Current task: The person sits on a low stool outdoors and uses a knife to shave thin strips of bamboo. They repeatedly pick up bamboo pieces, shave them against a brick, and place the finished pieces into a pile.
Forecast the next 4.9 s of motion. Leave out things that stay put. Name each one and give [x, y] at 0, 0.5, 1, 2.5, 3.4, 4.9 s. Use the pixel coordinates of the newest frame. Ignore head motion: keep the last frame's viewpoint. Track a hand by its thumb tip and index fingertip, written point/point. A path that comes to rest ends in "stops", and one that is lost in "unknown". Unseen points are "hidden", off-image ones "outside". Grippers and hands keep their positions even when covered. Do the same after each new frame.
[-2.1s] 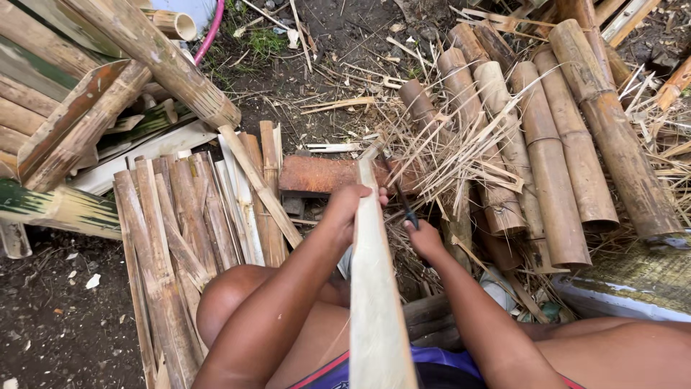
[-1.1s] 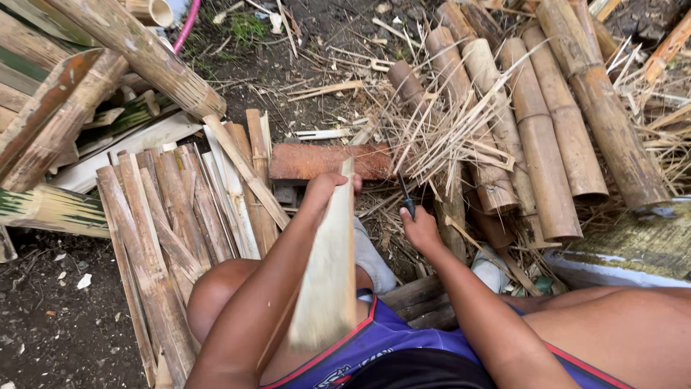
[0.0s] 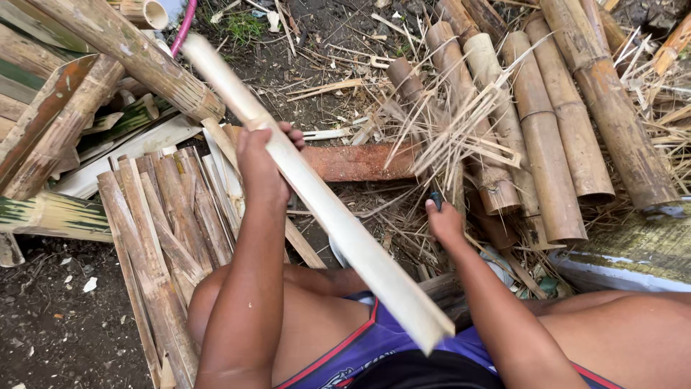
long knife with blue-black handle: [434, 189] [521, 141] [395, 179] [365, 161] [378, 172] [358, 168]
split bamboo slat with brown back: [308, 186] [271, 117] [325, 149] [307, 135] [290, 136] [273, 138]
bunch of thin bamboo shavings: [459, 130] [519, 119] [496, 122] stops
left hand: [271, 132]/[266, 114] [315, 129]/[311, 114] [273, 134]/[277, 129] [231, 169]/[233, 168] [200, 153]/[212, 155] [164, 142]/[246, 144]
right hand: [428, 200]/[433, 214] [498, 174]/[493, 186] [406, 220]/[414, 210] [372, 190]/[384, 183] [383, 197]/[393, 194] [370, 211]/[377, 205]

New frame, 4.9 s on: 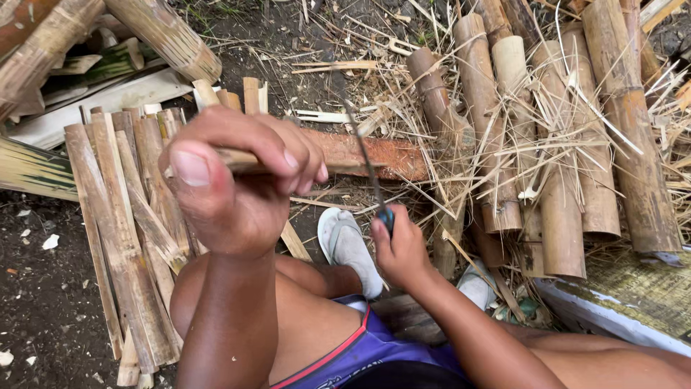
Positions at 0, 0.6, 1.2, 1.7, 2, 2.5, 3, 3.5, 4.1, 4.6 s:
long knife with blue-black handle: [373, 175] [401, 184] [371, 156] [385, 161] [387, 162] [379, 153] [384, 173] [372, 186] [351, 167] [349, 168]
split bamboo slat with brown back: [313, 164] [247, 191] [253, 194] [245, 220] [237, 257] [253, 217] [315, 58] [139, 106] [147, 249] [151, 237]
left hand: [180, 160]/[276, 161] [161, 139]/[258, 119] [281, 216]/[304, 163] [285, 192]/[306, 154] [268, 182]/[289, 143] [271, 161]/[271, 145] [365, 115]/[350, 112] [196, 131]/[145, 112] [195, 223]/[158, 216] [300, 229]/[283, 223]
right hand: [378, 224]/[386, 217] [405, 220]/[417, 225] [382, 220]/[389, 214] [389, 185]/[403, 187] [397, 206]/[405, 206] [377, 196]/[387, 196] [387, 203]/[396, 211] [379, 217]/[391, 221] [386, 229]/[379, 216] [395, 234]/[392, 225]

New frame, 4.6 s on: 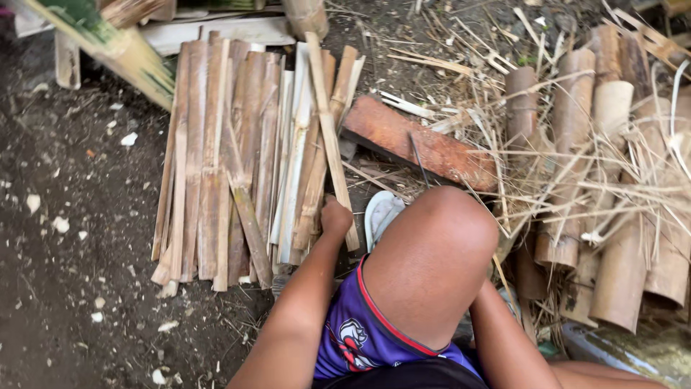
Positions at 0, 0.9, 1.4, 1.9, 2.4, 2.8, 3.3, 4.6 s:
long knife with blue-black handle: [419, 164] [467, 192] [507, 206] [538, 164] [511, 147] [486, 156] [465, 150] [456, 188]
pale split bamboo slat: [330, 140] [492, 78] [651, 169] outside outside outside outside outside
left hand: [347, 208]/[331, 196] outside [649, 43]/[646, 42] outside/[655, 162] outside/[678, 140] outside/[641, 101] [664, 38]/[597, 81] [609, 38]/[570, 59]
right hand: [444, 243]/[441, 233] [462, 229]/[470, 232] [502, 271]/[514, 244] [536, 310]/[541, 282] [508, 236]/[523, 232] [482, 206]/[493, 209] [477, 222]/[483, 212] [454, 228]/[463, 233]

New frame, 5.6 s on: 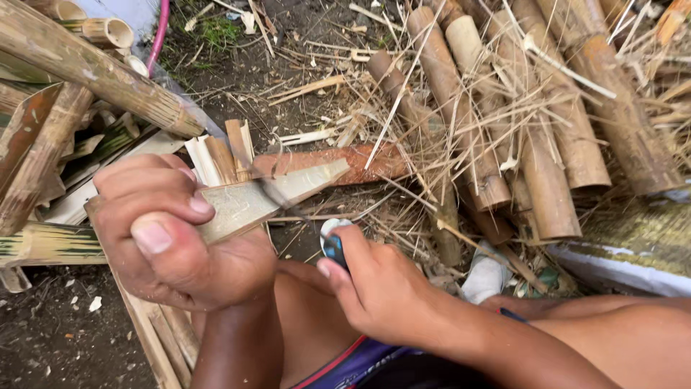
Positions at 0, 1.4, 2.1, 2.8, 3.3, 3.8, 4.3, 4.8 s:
long knife with blue-black handle: [275, 194] [307, 193] [345, 190] [277, 208] [354, 195] [318, 192] [355, 192] [325, 177]
pale split bamboo slat: [254, 200] [249, 195] [207, 218] [136, 249] [190, 224] [169, 255] [135, 247] [145, 246]
left hand: [162, 221]/[186, 208] [165, 225]/[184, 218] [127, 231]/[153, 223] outside/[89, 205] [67, 221]/[157, 184] [51, 246]/[175, 216] outside/[68, 196] [124, 277]/[154, 223]
right hand: [334, 270]/[340, 239] [334, 227]/[338, 214] [365, 218]/[374, 210] [321, 275]/[322, 248] [368, 240]/[376, 230] [347, 247]/[348, 232] [371, 226]/[377, 221] [346, 224]/[347, 209]

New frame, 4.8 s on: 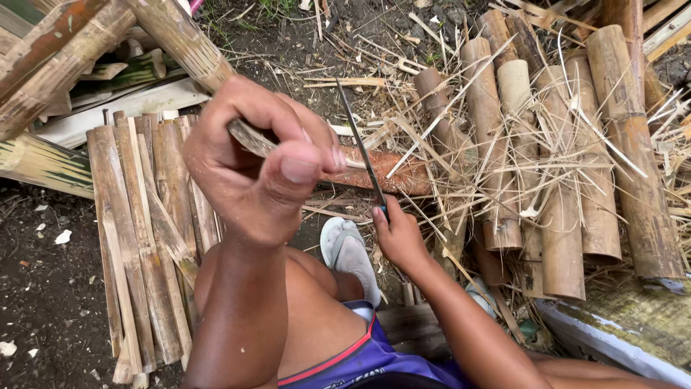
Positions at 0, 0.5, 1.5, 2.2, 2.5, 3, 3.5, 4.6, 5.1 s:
long knife with blue-black handle: [365, 160] [376, 178] [371, 154] [391, 193] [396, 199] [396, 200] [367, 177] [360, 184] [359, 163]
pale split bamboo slat: [297, 151] [298, 165] [282, 144] [309, 209] [340, 157] [301, 126] [293, 172] [309, 176] [267, 122]
left hand: [297, 169]/[290, 136] [274, 147]/[278, 133] [307, 111]/[299, 115] [364, 165]/[372, 168] [331, 113]/[337, 101] [322, 114]/[332, 107] [305, 146]/[315, 157] [335, 154]/[330, 164] [287, 102]/[300, 111]
right hand: [374, 210]/[377, 198] [385, 222]/[390, 215] [372, 201]/[377, 193] [397, 230]/[405, 225] [402, 232]/[407, 234] [401, 236]/[408, 240] [364, 212]/[376, 206] [367, 207]/[375, 200] [373, 221]/[379, 201]

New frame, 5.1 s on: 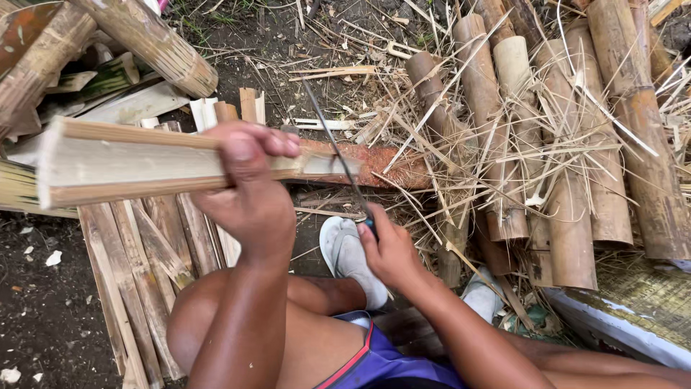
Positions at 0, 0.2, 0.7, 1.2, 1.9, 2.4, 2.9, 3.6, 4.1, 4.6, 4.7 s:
long knife with blue-black handle: [345, 168] [344, 172] [333, 175] [373, 187] [352, 167] [369, 176] [373, 175] [365, 187] [316, 168] [323, 175] [326, 176]
pale split bamboo slat: [221, 162] [240, 177] [231, 167] [266, 145] [256, 152] [267, 143] [266, 138] [239, 45] [136, 201] [131, 244] [131, 244]
left hand: [240, 139]/[260, 141] [264, 150]/[273, 154] [268, 144]/[273, 158] [238, 191]/[279, 131] [296, 175]/[284, 151] [295, 167]/[292, 151] [300, 139]/[292, 139] [254, 76]/[188, 46] [157, 259]/[120, 255] [246, 270]/[245, 267] [245, 271]/[244, 267]
right hand: [364, 229]/[370, 206] [355, 220]/[362, 203] [361, 248]/[363, 227] [379, 228]/[386, 224] [365, 223]/[369, 210] [377, 215]/[383, 211] [377, 207]/[383, 206] [375, 221]/[384, 217] [363, 233]/[366, 213] [377, 237]/[376, 219] [378, 237]/[377, 221]

